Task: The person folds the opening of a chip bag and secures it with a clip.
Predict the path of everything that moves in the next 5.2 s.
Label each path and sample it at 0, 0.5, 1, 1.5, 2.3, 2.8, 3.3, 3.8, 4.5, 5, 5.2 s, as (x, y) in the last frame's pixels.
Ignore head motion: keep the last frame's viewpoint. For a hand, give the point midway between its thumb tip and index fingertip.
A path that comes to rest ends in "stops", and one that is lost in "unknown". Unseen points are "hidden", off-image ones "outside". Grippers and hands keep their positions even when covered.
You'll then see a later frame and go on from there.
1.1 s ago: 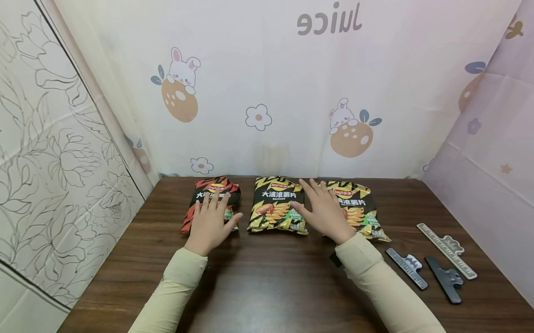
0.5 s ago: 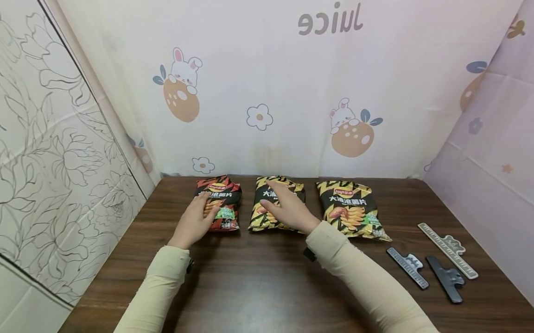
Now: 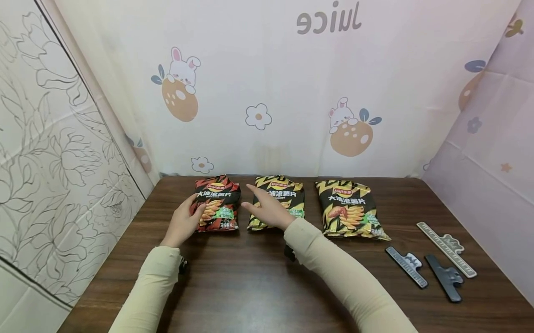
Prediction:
red and black chip bag: (214, 204) (214, 204) (215, 204) (214, 204) (215, 205) (214, 204) (214, 205) (216, 209) (220, 213) (226, 217) (229, 219)
left hand: (208, 199) (202, 199) (198, 201) (197, 202) (197, 203) (198, 204) (200, 204) (203, 207) (207, 210) (213, 214) (216, 215)
right hand: (252, 194) (245, 196) (241, 199) (239, 200) (240, 200) (238, 201) (243, 199) (244, 202) (249, 207) (256, 210) (259, 212)

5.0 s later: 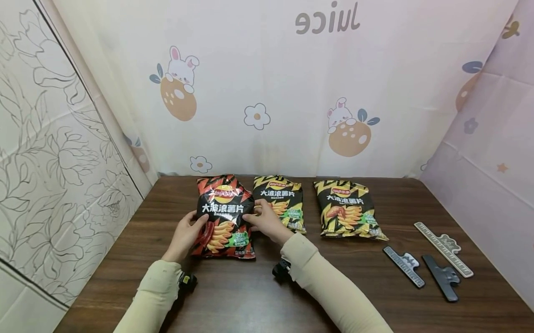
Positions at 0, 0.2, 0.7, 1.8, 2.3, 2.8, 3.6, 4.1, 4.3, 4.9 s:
red and black chip bag: (224, 216) (228, 218) (236, 223) (259, 231) (268, 232) (272, 232) (278, 233) stops
left hand: (212, 214) (214, 215) (223, 217) (250, 226) (260, 227) (265, 228) (270, 229) stops
right hand: (255, 210) (258, 211) (266, 216) (289, 224) (301, 224) (307, 222) (317, 208) (315, 211) stops

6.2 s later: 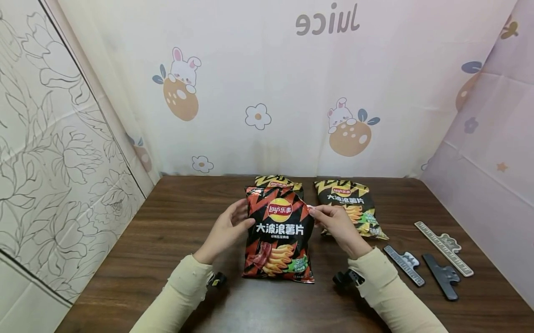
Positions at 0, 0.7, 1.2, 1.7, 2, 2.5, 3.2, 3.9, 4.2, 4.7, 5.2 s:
left hand: (258, 210) (258, 185) (285, 180) (299, 187) (298, 191) (299, 193) (299, 194) (296, 193) stops

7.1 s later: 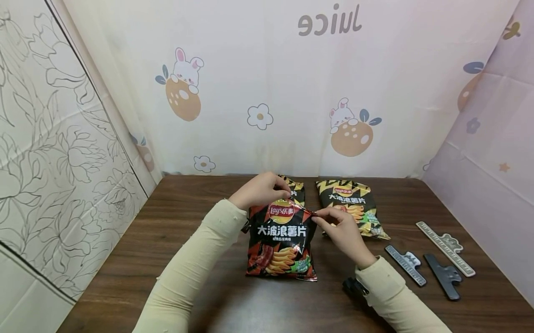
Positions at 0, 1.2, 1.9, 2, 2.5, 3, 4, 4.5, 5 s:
right hand: (322, 218) (318, 214) (315, 219) (315, 219) (315, 220) (316, 222) (326, 224) (357, 222) (392, 229)

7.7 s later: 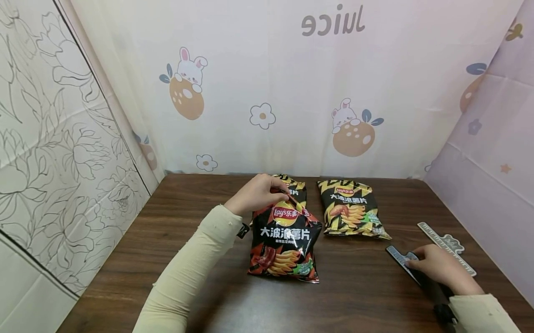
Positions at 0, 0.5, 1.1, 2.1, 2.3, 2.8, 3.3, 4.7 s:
black plastic bag clip: (408, 265) (407, 266) (401, 264) (379, 225) (372, 219) (348, 205) (327, 199) (311, 204)
right hand: (419, 261) (419, 257) (410, 251) (395, 216) (387, 210) (363, 197) (341, 192) (323, 200)

